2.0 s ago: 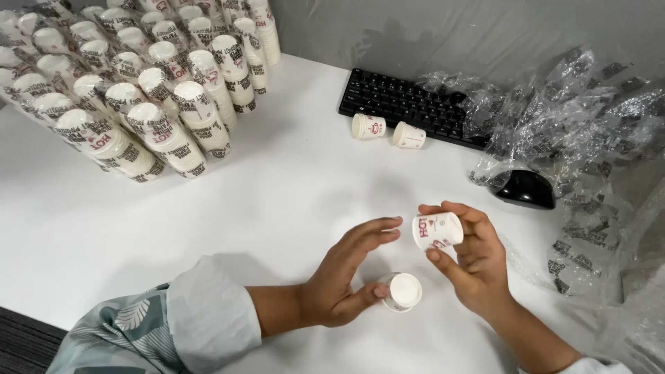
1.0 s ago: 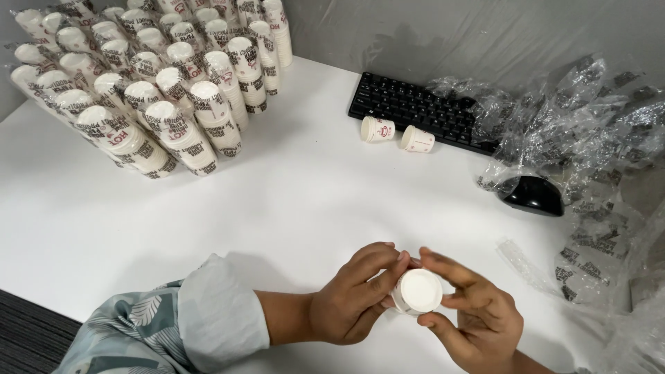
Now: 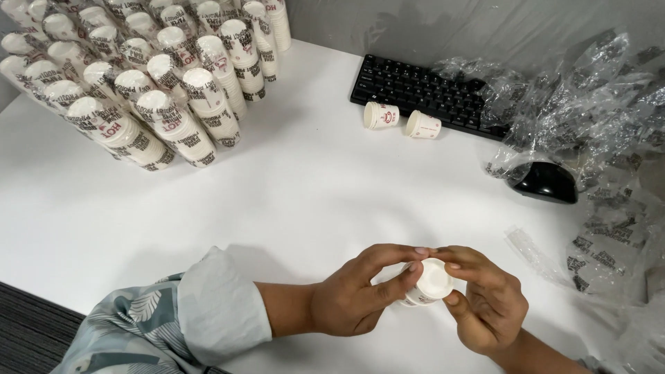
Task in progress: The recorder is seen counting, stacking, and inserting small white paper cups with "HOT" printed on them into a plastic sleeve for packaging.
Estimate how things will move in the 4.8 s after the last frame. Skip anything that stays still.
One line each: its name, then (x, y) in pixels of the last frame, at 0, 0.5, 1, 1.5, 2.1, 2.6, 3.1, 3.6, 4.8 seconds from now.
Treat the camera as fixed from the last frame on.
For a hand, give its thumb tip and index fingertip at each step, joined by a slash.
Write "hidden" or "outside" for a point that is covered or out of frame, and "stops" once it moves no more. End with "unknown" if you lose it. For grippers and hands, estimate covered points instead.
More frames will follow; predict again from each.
white paper cup: (430, 280) (414, 281) stops
white paper cup: (423, 126) (423, 126) (423, 126) (427, 126) (450, 214) (435, 226) (442, 227) (441, 226) (469, 216)
white paper cup: (381, 116) (381, 116) (381, 116) (389, 117) (351, 154) (351, 164) stops
left hand: (398, 281)/(427, 270) (401, 290)/(422, 275) (406, 305)/(420, 262) (389, 151)/(379, 104) (361, 173)/(345, 138) (420, 247)/(425, 205) (426, 251)/(416, 210) (421, 249)/(415, 216) (369, 197)/(373, 196)
right hand: (446, 290)/(450, 267) (433, 287)/(435, 276) (466, 270)/(445, 255) (412, 150)/(429, 106) (434, 230)/(439, 198) (432, 233)/(431, 204) (434, 239)/(437, 206) (438, 236)/(441, 206) (473, 223)/(473, 189)

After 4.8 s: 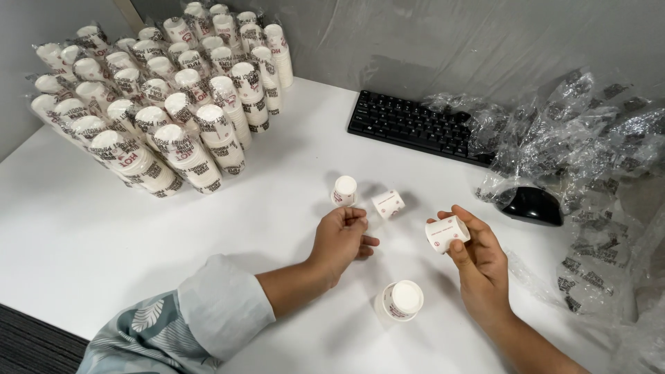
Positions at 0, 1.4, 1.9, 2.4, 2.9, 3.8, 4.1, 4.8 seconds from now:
white paper cup: (447, 234) (447, 256) (438, 274) (418, 293) (417, 301) (409, 300) stops
white paper cup: (389, 204) (389, 204) (389, 204) (389, 204) (389, 204) (389, 204) (389, 204) (407, 226)
left hand: (362, 219)/(366, 218) (404, 294)/(420, 267) (408, 325)/(415, 274) (408, 312)/(411, 275) (400, 313)/(414, 280) (399, 320)/(402, 290) (392, 239)/(381, 196) (396, 248)/(397, 211)
right hand: (456, 241)/(455, 210) (448, 265)/(465, 245) (449, 282)/(453, 258) (425, 313)/(432, 278) (424, 322)/(432, 297) (420, 317)/(415, 288) (437, 243)/(425, 233) (416, 257)/(412, 238)

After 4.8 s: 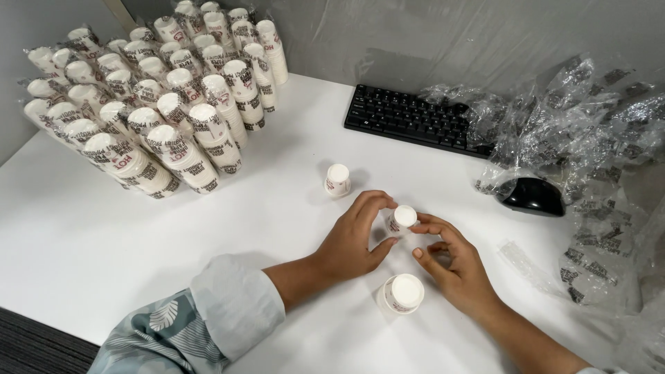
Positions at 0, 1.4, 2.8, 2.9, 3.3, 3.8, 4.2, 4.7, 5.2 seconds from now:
white paper cup: (401, 219) (426, 284) (409, 292) stops
white paper cup: (337, 180) (337, 180) (337, 180) (337, 180) (352, 188) (402, 235) (429, 223) (456, 249) (443, 262)
white paper cup: hidden hidden hidden hidden hidden hidden (386, 230) (382, 212) (382, 212)
left hand: (395, 242)/(394, 205) (416, 303)/(432, 288) (396, 318)/(396, 280) (377, 242)/(367, 208) (360, 205)/(352, 171) (402, 261)/(396, 202) (392, 251)/(384, 197) (384, 236)/(379, 213) (420, 323)/(425, 270)
right hand: (415, 251)/(411, 231) (442, 305)/(455, 281) (443, 311)/(432, 281) (459, 280)/(440, 248) (428, 253)/(412, 237) (417, 268)/(391, 248) (435, 256)/(420, 231) (462, 278)/(470, 271) (449, 287)/(445, 265)

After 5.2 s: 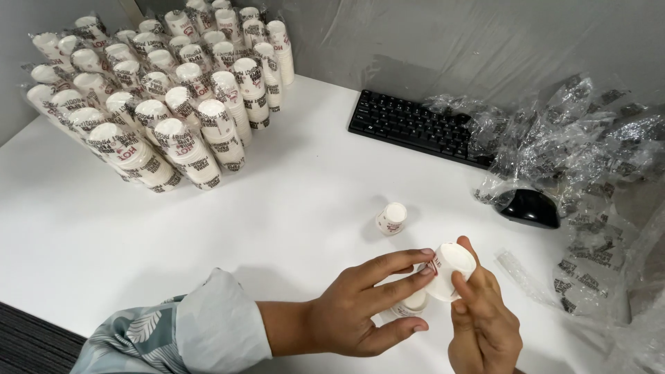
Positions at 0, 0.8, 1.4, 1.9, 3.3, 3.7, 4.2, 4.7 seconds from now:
white paper cup: (449, 271) (432, 290) (419, 296) (415, 298) (404, 311) stops
white paper cup: (392, 218) (392, 218) (392, 218) (392, 218) (409, 241) (417, 251) (415, 250) (422, 259)
left hand: (426, 332)/(435, 278) (416, 302)/(422, 271) (413, 310)/(425, 283) (396, 310)/(410, 296) (397, 259)/(393, 226) (398, 266)/(394, 247) (394, 243)/(394, 249) (399, 250)/(400, 258)
right hand: (451, 296)/(450, 274) (441, 308)/(459, 282) (438, 313)/(446, 293) (446, 321)/(438, 305) (426, 272)/(413, 240) (423, 273)/(423, 243) (419, 280)/(439, 233) (413, 272)/(423, 245)

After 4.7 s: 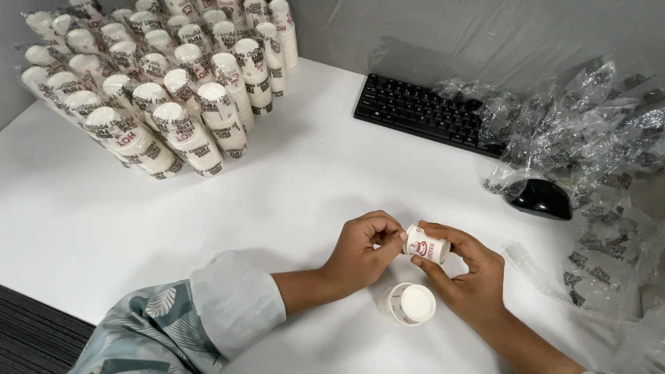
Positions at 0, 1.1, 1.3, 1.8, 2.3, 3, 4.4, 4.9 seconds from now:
white paper cup: (427, 245) (428, 239) (436, 229) (451, 226) (443, 243) (444, 255) (417, 302) (417, 302)
white paper cup: hidden (414, 222) (385, 198) (384, 209) (384, 209) (384, 209) (384, 209) (393, 217)
left hand: (402, 236)/(403, 244) (398, 235)/(393, 229) (366, 192)/(367, 194) (356, 190)/(356, 172) (417, 268)/(432, 227) (423, 289)/(419, 247) (392, 256)/(403, 222) (395, 227)/(395, 195)
right hand: (416, 258)/(427, 231) (420, 252)/(419, 221) (428, 241)/(431, 208) (451, 243)/(457, 208) (446, 257)/(450, 230) (457, 274)/(466, 234) (467, 279)/(465, 242) (425, 251)/(410, 219)

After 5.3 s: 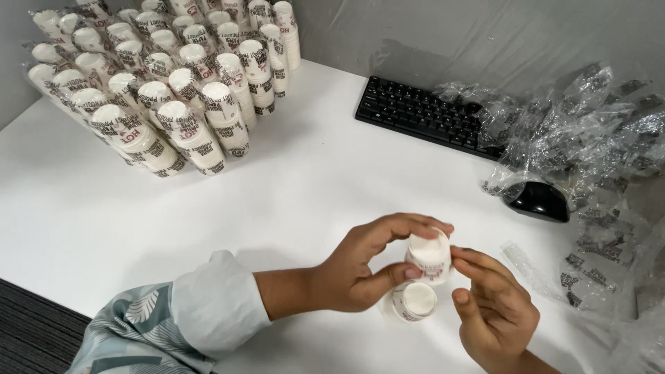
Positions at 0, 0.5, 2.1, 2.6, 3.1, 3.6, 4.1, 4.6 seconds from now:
stack of white paper cups: (412, 300) (412, 300) (365, 264) (360, 277) stops
white paper cup: (428, 256) (422, 300) (373, 259) hidden hidden hidden hidden hidden
left hand: (416, 269)/(430, 236) (411, 315)/(432, 295) (368, 293)/(379, 259) (615, 285)/outside outside outside outside outside
right hand: (459, 290)/(461, 263) (435, 314)/(448, 291) outside outside outside outside outside outside

